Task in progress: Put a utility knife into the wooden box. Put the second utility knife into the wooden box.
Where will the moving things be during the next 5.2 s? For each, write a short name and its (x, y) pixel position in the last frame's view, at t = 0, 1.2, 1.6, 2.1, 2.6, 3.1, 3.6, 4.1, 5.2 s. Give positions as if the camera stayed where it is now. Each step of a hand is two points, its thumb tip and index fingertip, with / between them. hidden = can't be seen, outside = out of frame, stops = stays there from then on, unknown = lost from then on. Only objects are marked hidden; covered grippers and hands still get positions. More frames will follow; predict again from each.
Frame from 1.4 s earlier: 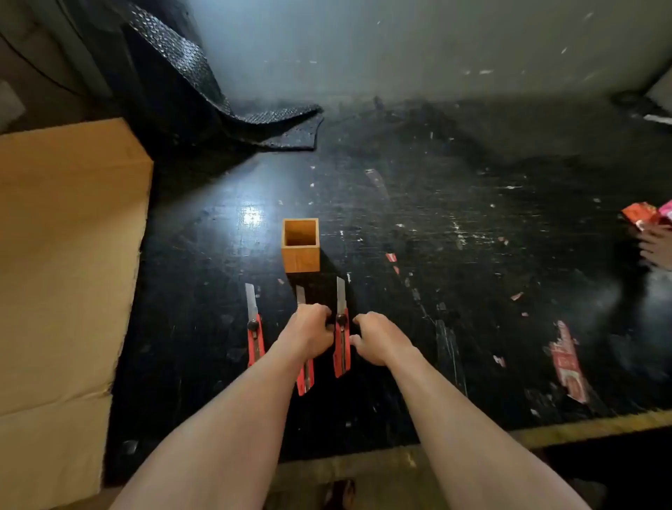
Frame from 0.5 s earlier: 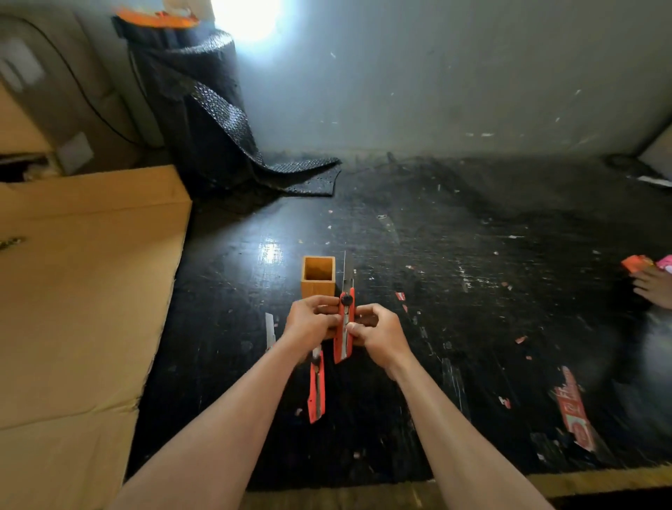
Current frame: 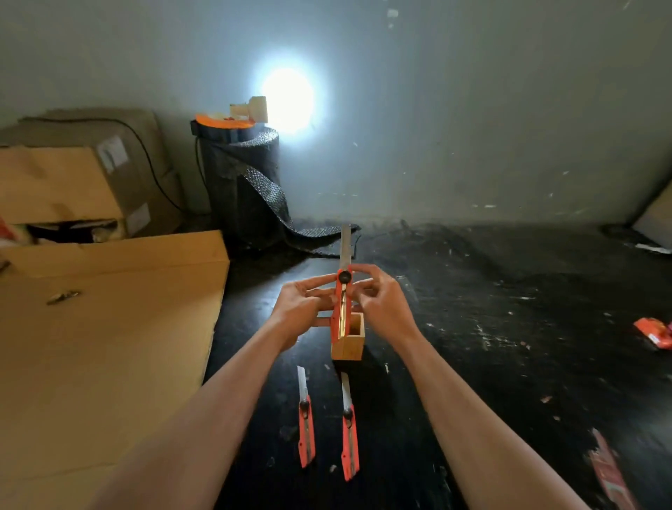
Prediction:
red utility knife: (343, 295) (359, 250) (360, 240) (355, 234) (355, 233) (358, 250) (362, 281) (353, 307) (357, 314)
left hand: (337, 304)/(344, 283) (351, 255)/(353, 235) (353, 246)/(354, 225) (346, 241)/(348, 220) (347, 240)/(348, 219) (351, 257)/(353, 234) (348, 301)/(340, 290) (350, 334)/(331, 308) (343, 377)/(335, 360)
right hand: (353, 290)/(349, 270) (362, 275)/(360, 267) (354, 265)/(363, 252) (355, 262)/(355, 248) (356, 260)/(355, 248) (358, 254)/(365, 240) (363, 279)/(365, 274) (354, 304)/(355, 303) (362, 367)/(362, 356)

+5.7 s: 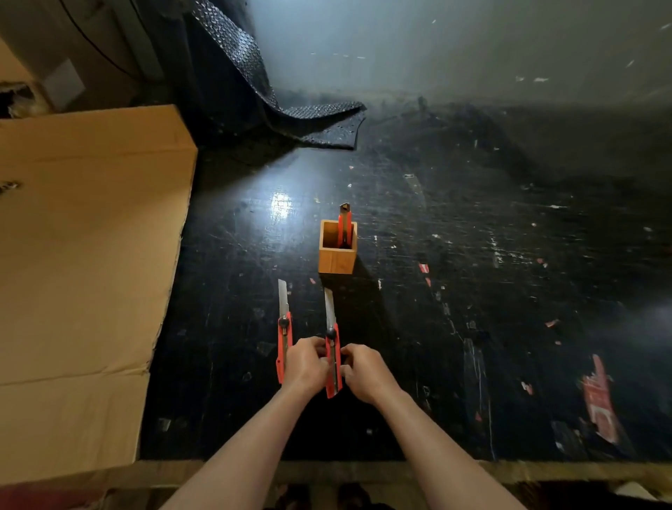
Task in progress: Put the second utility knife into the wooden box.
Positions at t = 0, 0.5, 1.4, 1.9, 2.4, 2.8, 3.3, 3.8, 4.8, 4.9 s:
red utility knife: (333, 351) (339, 305) (367, 123) (353, 100) (365, 108) (364, 104) (359, 109) (355, 125) (336, 218) (333, 222)
left hand: (329, 358)/(333, 346) (332, 314)/(334, 294) (349, 147)/(356, 103) (341, 122)/(346, 80) (348, 128)/(354, 84) (351, 124)/(353, 80) (348, 131)/(352, 86) (340, 147)/(346, 102) (335, 249)/(316, 216) (334, 249)/(322, 218)
right hand: (341, 366)/(336, 356) (342, 321)/(342, 306) (365, 99)/(360, 86) (353, 143)/(350, 127) (352, 154)/(362, 139) (352, 150)/(365, 127) (358, 161)/(354, 133) (349, 161)/(360, 144) (338, 203)/(338, 204) (335, 209)/(335, 210)

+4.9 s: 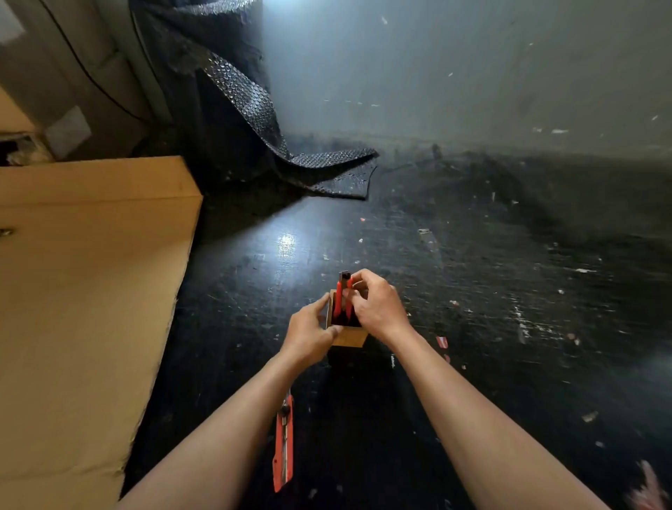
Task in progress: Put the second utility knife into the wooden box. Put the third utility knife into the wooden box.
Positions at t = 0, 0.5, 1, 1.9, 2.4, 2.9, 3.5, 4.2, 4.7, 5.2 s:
red utility knife: (284, 432) (284, 432) (284, 432) (295, 396) (336, 291) (365, 265) (354, 255) (353, 244) (360, 236) (364, 235)
left hand: (343, 328)/(331, 289) (339, 329)/(331, 294) (287, 391)/(284, 366) (288, 416)/(294, 395) (326, 322)/(331, 275) (327, 305)/(362, 249) (335, 286)/(353, 230) (338, 272)/(345, 216) (343, 264)/(351, 207) (346, 260)/(354, 206)
right hand: (346, 286)/(346, 286) (348, 295)/(347, 285) (314, 375)/(315, 358) (295, 427)/(296, 406) (342, 326)/(348, 296) (372, 247)/(365, 226) (356, 289)/(352, 266) (339, 298)/(351, 264) (355, 291)/(350, 261) (359, 284)/(362, 271)

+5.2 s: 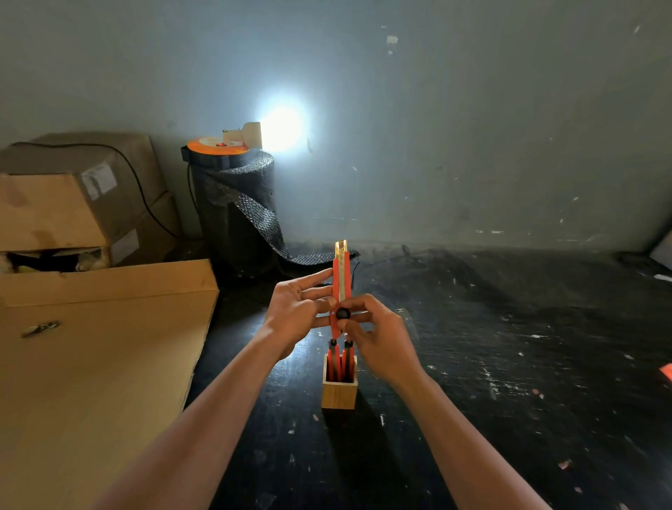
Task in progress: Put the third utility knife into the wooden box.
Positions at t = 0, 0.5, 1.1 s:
red utility knife: (342, 288) (344, 308) (348, 352)
left hand: (332, 304)/(336, 273) (334, 327)/(340, 296) (336, 381)/(320, 354)
right hand: (341, 317)/(341, 307) (345, 301)/(345, 284) (349, 340)/(349, 339)

